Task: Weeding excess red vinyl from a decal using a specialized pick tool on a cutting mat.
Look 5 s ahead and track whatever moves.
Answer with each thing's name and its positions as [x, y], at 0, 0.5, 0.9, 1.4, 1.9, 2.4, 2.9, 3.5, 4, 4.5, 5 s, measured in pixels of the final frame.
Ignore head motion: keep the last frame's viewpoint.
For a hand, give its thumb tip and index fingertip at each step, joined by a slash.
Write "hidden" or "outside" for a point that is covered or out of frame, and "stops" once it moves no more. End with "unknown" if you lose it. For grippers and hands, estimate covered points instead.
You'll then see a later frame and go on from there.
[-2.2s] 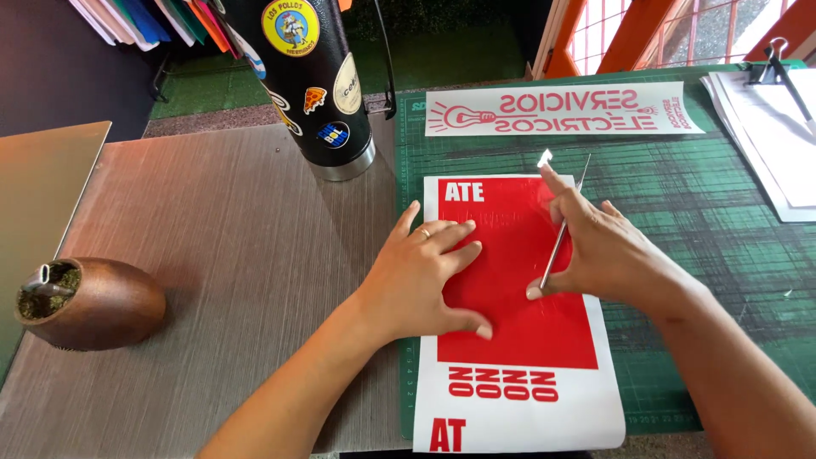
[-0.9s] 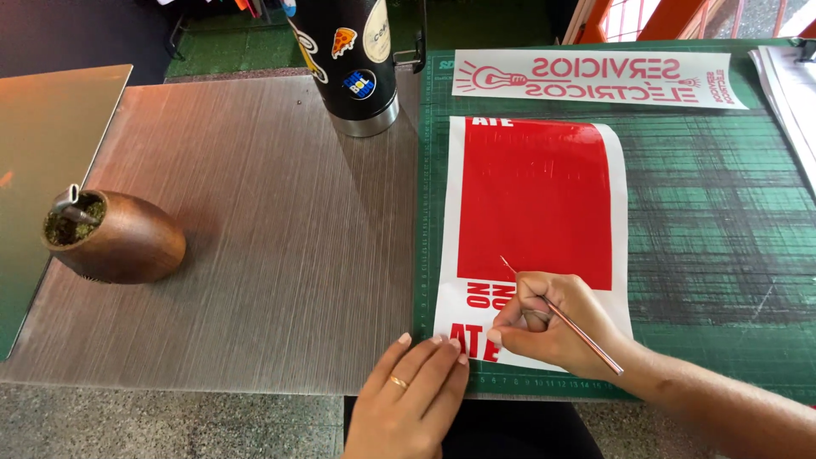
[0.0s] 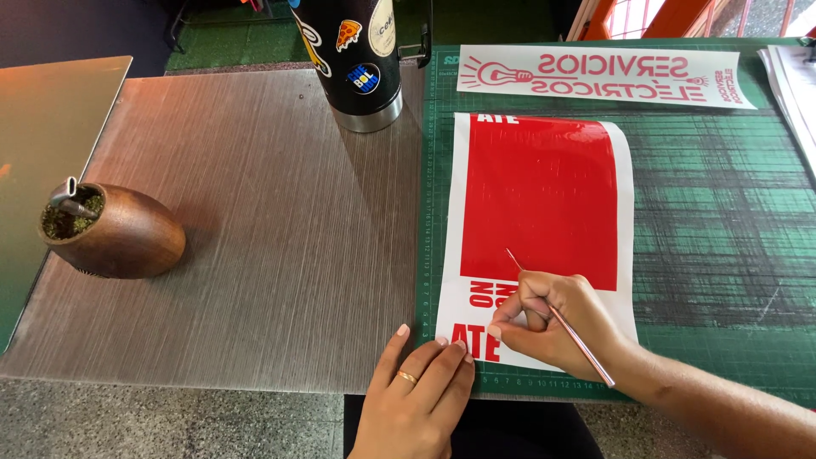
metal weeding pick: [564, 321] [560, 323] [548, 332] [537, 311] [575, 277] [546, 331] [594, 167] [570, 205] [562, 213] [563, 209] [574, 202]
red vinyl decal sheet: [535, 240] [536, 240] [535, 240] [537, 241] [536, 256] [519, 300] [527, 295] stops
red vinyl letter E: [492, 344] [492, 343] [491, 344] [492, 345] [493, 369] [478, 426] hidden hidden hidden hidden hidden
left hand: [462, 386]/[469, 360] [465, 383]/[485, 352] [473, 385]/[486, 356] [472, 380]/[488, 354] [491, 393]/[480, 390] [495, 234]/[489, 190] [502, 225]/[487, 195] [500, 219]/[492, 181] [498, 221]/[492, 180] [499, 221]/[493, 179] [501, 221]/[500, 174]
right hand: [491, 329]/[548, 318] [493, 330]/[547, 320] [488, 335]/[499, 332] [486, 323]/[530, 323] [528, 276]/[526, 212] [510, 333]/[517, 267] [542, 176]/[544, 163] [530, 195]/[540, 190] [525, 197]/[535, 197] [528, 198]/[540, 195] [533, 200]/[542, 191]

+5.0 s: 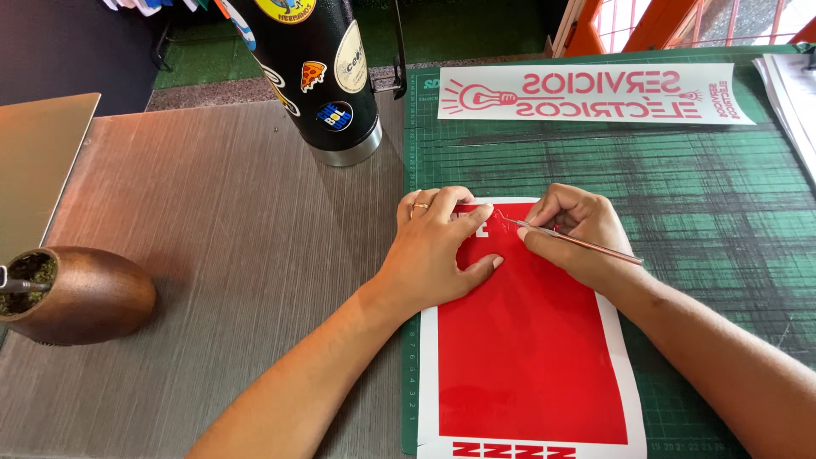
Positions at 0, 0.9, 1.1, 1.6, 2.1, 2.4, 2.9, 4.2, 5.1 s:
metal weeding pick: [569, 238] [584, 207] [583, 205] [584, 200] [579, 196] [582, 196] stops
left hand: [492, 263]/[489, 211] [493, 262]/[482, 209] [493, 262]/[486, 208] [491, 262]/[489, 219] [475, 233]/[496, 221] [475, 233]/[499, 223] [478, 230]/[503, 222] [504, 216]/[502, 219] [507, 216]/[505, 219]
right hand: [525, 237]/[535, 227] [536, 230]/[538, 217] [538, 230]/[539, 213] [541, 221]/[543, 210] [536, 221]/[536, 209] [536, 216]/[536, 207] [535, 217]/[534, 210] [533, 228]/[535, 220] [533, 226]/[534, 220]

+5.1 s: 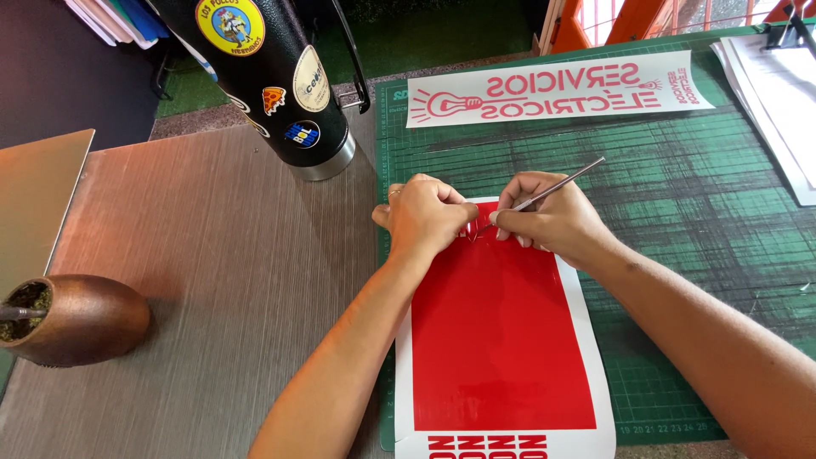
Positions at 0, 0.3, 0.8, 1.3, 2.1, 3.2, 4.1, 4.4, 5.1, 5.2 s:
metal weeding pick: [541, 196] [543, 194] [551, 188] [544, 191] [545, 183] [545, 183] [565, 175] [556, 198] stops
red vinyl letter N: [471, 224] [472, 223] [471, 220] [471, 219] [472, 215] [467, 205] [461, 195] [474, 200] [489, 197] [489, 196]
left hand: [472, 215]/[472, 218] [472, 214]/[472, 216] [471, 214]/[472, 215] [469, 212]/[471, 213] [468, 211]/[468, 215] [462, 198]/[467, 200] [461, 182]/[463, 187] [457, 162]/[473, 192] [489, 180]/[486, 225] [486, 178]/[481, 223]
right hand: [495, 222]/[496, 216] [498, 216]/[499, 211] [505, 213]/[507, 197] [502, 218]/[504, 203] [501, 206]/[510, 195] [504, 206]/[509, 192] [525, 188]/[519, 177] [487, 198]/[509, 185] [494, 199]/[523, 185] [496, 197]/[523, 186]

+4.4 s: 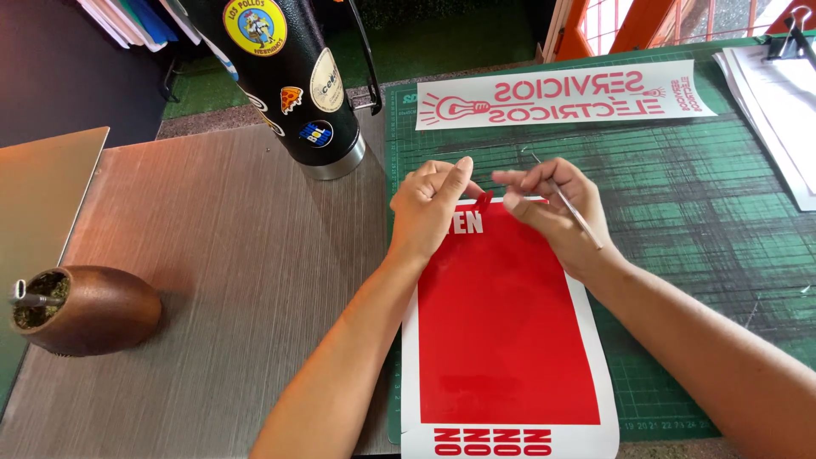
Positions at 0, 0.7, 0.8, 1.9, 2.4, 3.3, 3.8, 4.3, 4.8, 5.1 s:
metal weeding pick: [564, 199] [566, 207] [564, 204] [578, 200] [620, 236] [604, 411] [557, 397] [513, 376] stops
red vinyl decal sheet: [504, 328] [504, 328] [504, 328] [504, 328] [492, 308] [487, 341] [491, 310] stops
red vinyl letter N: [483, 200] [498, 197] [499, 196] [512, 177] [537, 230] outside outside outside outside outside
left hand: [468, 163]/[482, 193] [500, 180]/[495, 224] [496, 178]/[490, 222] [501, 281]/[473, 256] [456, 355]/[452, 304] [426, 441]/[441, 399] outside/[440, 409] outside/[437, 420] outside/[435, 420] outside/[435, 435]
right hand: [495, 199]/[517, 187] [502, 200]/[531, 186] [504, 198]/[531, 188] [514, 189]/[546, 180] [534, 233]/[581, 222] [512, 402]/[574, 404] [489, 413]/[534, 390] [468, 404]/[485, 375] [466, 399]/[496, 372] [468, 396]/[493, 372]

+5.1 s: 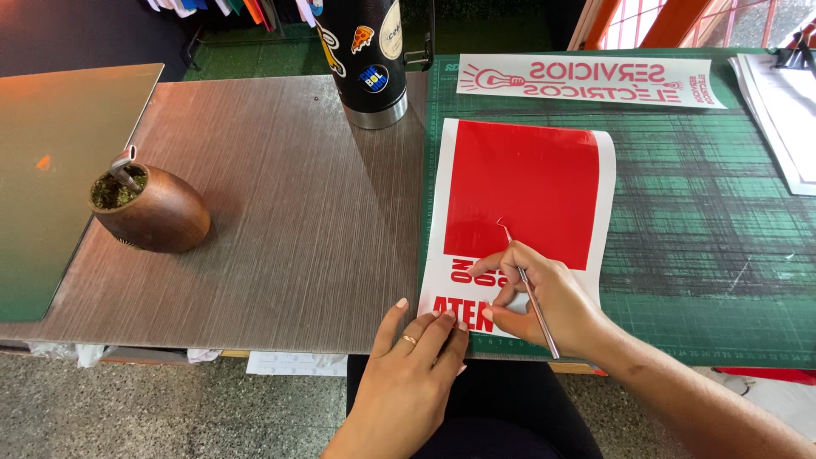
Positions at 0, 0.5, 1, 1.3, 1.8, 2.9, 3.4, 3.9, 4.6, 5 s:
metal weeding pick: [530, 291] [528, 291] [525, 291] [523, 295] [510, 326] [543, 374] [551, 357] [605, 268] [602, 230] [579, 209]
red vinyl decal sheet: [519, 228] [519, 228] [518, 229] [519, 230] [518, 232] [517, 235] [517, 235] [518, 245] [504, 288] [506, 283]
left hand: [459, 358]/[463, 331] [456, 357]/[462, 330] [475, 399]/[479, 329] [474, 403]/[480, 328] [470, 399]/[477, 332] [472, 406]/[480, 332] [451, 380]/[460, 325] [452, 394]/[457, 348] [488, 232]/[484, 211] [494, 229]/[485, 210]
right hand: [489, 311]/[516, 287] [488, 312]/[510, 289] [488, 314]/[511, 290] [487, 318]/[509, 292] [504, 324]/[475, 285] [515, 412]/[522, 369] [523, 391]/[535, 352] [557, 257]/[553, 199] [571, 206]/[544, 208] [536, 202]/[542, 196]

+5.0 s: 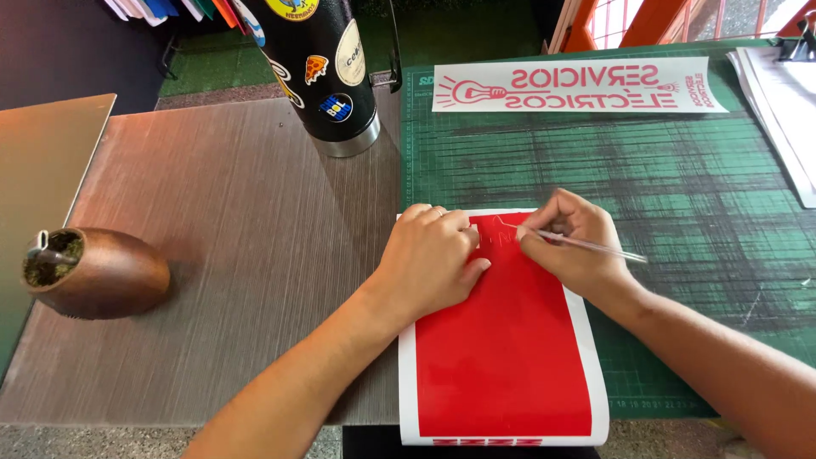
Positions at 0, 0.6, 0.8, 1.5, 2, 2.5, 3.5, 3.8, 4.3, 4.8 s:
metal weeding pick: [573, 241] [573, 260] [572, 262] [570, 265] [573, 262] [544, 290] [569, 266] [566, 267] [556, 271] [555, 269]
left hand: [481, 266]/[471, 245] [492, 280]/[479, 227] [491, 281]/[480, 228] [490, 281]/[480, 228] [491, 282]/[486, 226] [490, 283]/[497, 221] [493, 282]/[485, 224] [494, 282]/[485, 223] [491, 285]/[489, 222] [493, 286]/[491, 228]
right hand: [525, 234]/[531, 227] [520, 249]/[536, 247] [521, 247]/[535, 247] [518, 247]/[532, 248] [518, 243]/[532, 244] [512, 264]/[522, 266] [518, 243]/[532, 245] [518, 243]/[531, 247] [512, 251]/[523, 250] [516, 250]/[528, 247]

